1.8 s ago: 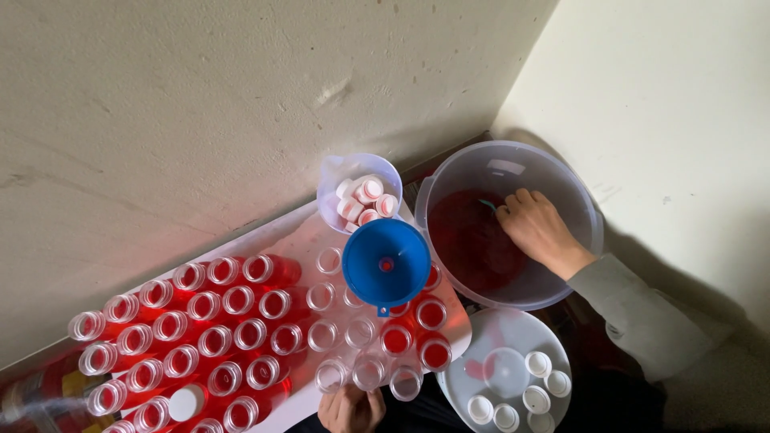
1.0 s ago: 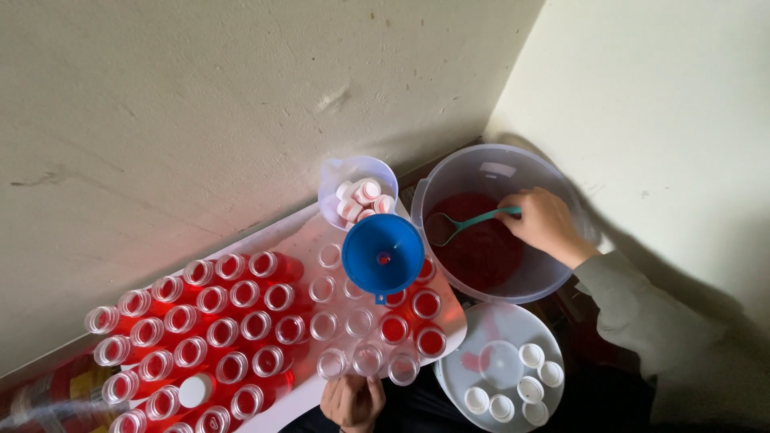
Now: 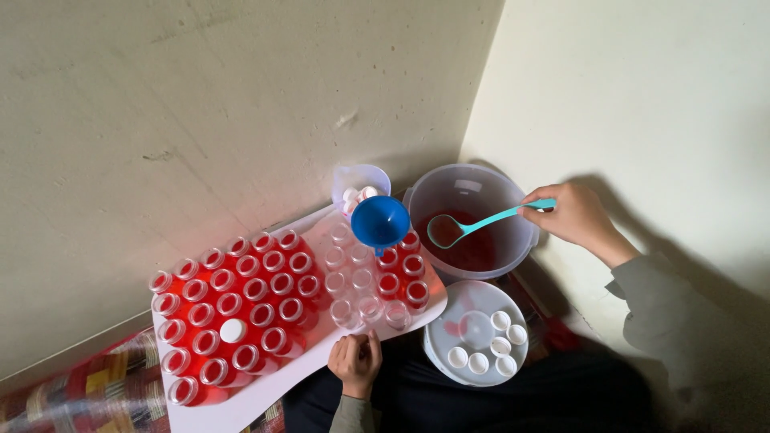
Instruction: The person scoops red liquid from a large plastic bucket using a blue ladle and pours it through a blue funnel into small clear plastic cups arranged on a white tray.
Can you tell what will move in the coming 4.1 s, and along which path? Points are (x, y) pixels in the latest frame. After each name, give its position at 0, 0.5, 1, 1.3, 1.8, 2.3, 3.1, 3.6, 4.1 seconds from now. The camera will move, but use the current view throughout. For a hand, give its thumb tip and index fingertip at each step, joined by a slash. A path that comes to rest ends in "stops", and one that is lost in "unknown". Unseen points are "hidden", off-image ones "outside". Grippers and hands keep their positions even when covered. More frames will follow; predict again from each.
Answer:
turquoise plastic ladle: (486, 223) (485, 233) (485, 233) (487, 223) (493, 191) (464, 174) (435, 192) stops
right hand: (522, 212)/(523, 211) (521, 222)/(521, 223) (521, 222)/(520, 223) (526, 211)/(527, 211) (540, 174)/(543, 174) (509, 156)/(512, 153) (473, 176)/(475, 173) stops

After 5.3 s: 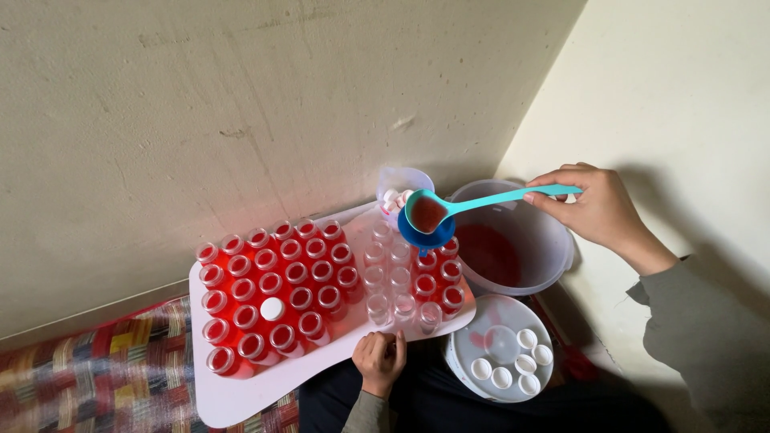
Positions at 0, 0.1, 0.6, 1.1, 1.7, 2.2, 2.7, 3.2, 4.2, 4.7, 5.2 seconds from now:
turquoise plastic ladle: (486, 201) (486, 201) (486, 200) (487, 199) (488, 199) (484, 207) (476, 218) (534, 210) (492, 230) (488, 248) (489, 244)
right hand: (529, 199)/(527, 189) (528, 199)/(527, 190) (528, 200)/(528, 190) (529, 202)/(529, 191) (533, 209)/(534, 196) (532, 220)/(535, 214) (530, 234)/(533, 234) (575, 218)/(579, 211) (513, 240)/(514, 242) (502, 246)/(507, 246) (514, 239)/(512, 237)

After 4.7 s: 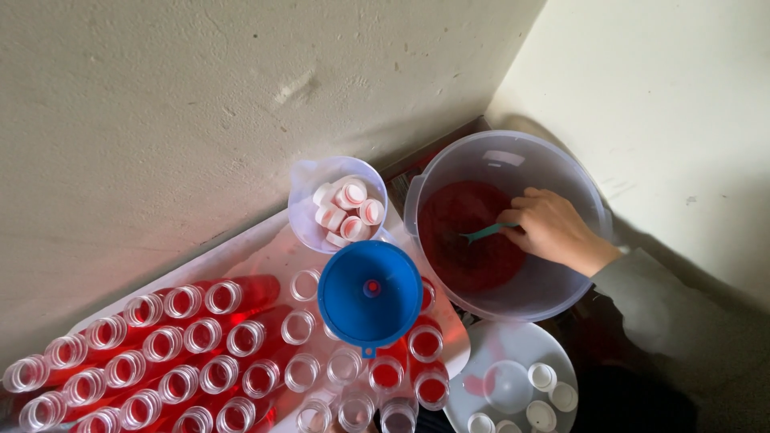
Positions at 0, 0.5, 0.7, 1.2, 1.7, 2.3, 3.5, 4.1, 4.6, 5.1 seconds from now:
turquoise plastic ladle: (484, 232) (485, 230) (498, 229) (535, 244) (553, 249) (559, 251) (493, 269) (473, 254) (477, 256) (479, 260)
right hand: (504, 230)/(510, 228) (521, 222)/(519, 218) (539, 222)/(535, 214) (585, 242)/(579, 234) (609, 251)/(602, 239) (628, 252)/(628, 236) (603, 264)/(596, 253) (572, 260)/(571, 240) (578, 266)/(575, 244) (579, 268)/(579, 249)

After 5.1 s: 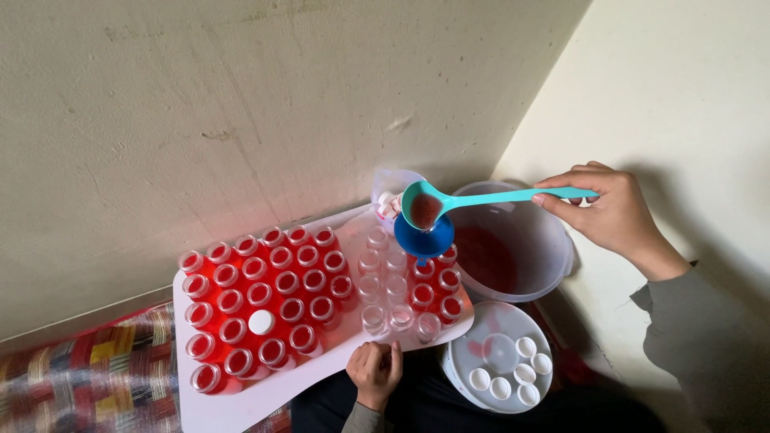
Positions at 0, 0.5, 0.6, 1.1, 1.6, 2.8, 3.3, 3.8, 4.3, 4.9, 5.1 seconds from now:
turquoise plastic ladle: (490, 198) (491, 199) (491, 198) (491, 198) (489, 204) (489, 205) (488, 211) (493, 213) (492, 214) (505, 209) (512, 218)
left hand: (393, 340)/(388, 360) (393, 341)/(388, 360) (393, 341)/(388, 360) (393, 341)/(386, 361) (393, 341)/(385, 363) (393, 342)/(385, 363) (400, 352)/(393, 366) (416, 267)/(397, 270) (423, 257)/(404, 260) (419, 257)/(400, 264) (421, 267)/(399, 275)
right hand: (537, 200)/(537, 189) (540, 201)/(539, 190) (540, 202)/(539, 191) (540, 202)/(539, 190) (537, 209)/(537, 196) (537, 211)/(537, 199) (539, 214)/(536, 204) (541, 219)/(540, 208) (537, 221)/(534, 210) (559, 219)/(556, 207) (570, 229)/(567, 215)

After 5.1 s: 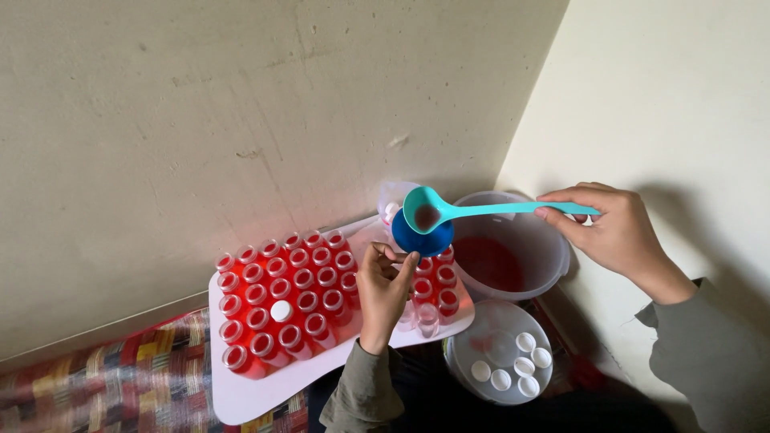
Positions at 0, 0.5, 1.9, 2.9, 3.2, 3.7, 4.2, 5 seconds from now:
turquoise plastic ladle: (492, 209) (499, 242) (494, 207) (478, 208) (472, 211) (476, 217) (506, 204) (527, 243)
blue plastic funnel: (422, 236) (424, 267) (426, 232) (422, 226) (421, 226) (422, 227) (428, 226) (456, 238)
left hand: (415, 255)/(396, 262) (416, 290)/(395, 297) (418, 250)/(402, 257) (415, 241)/(400, 250) (414, 241)/(399, 249) (414, 243)/(399, 248) (418, 250)/(401, 256) (447, 264)/(427, 270)
right hand: (542, 216)/(539, 203) (553, 251)/(548, 238) (543, 214)/(541, 203) (518, 219)/(517, 211) (515, 225)/(515, 220) (520, 233)/(524, 228) (559, 218)/(561, 210) (562, 252)/(562, 247)

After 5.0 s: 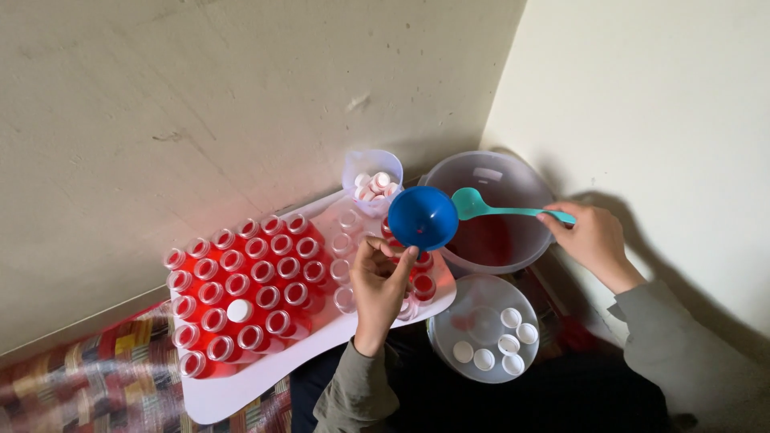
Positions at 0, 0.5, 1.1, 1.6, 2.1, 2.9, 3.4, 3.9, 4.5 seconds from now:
turquoise plastic ladle: (510, 210) (497, 215) (479, 227) (491, 212) (508, 217) (518, 223) (519, 221) (523, 212) (494, 232)
blue plastic funnel: (422, 218) (419, 214) (415, 210) (402, 223) (392, 266) (392, 301) stops
left hand: (413, 249)/(391, 256) (409, 243)/(389, 250) (404, 241)/(384, 251) (390, 257)/(372, 268) (380, 299)/(356, 306) (380, 332)/(359, 343) (383, 330)/(362, 339) (378, 329)/(363, 335) (367, 328)/(356, 332)
right hand: (548, 219)/(549, 213) (517, 220)/(521, 216) (491, 225)/(493, 223) (519, 208)/(524, 202) (546, 214)/(549, 207) (563, 219)/(564, 217) (563, 219)/(564, 218) (570, 207)/(574, 204) (551, 226)/(551, 222)

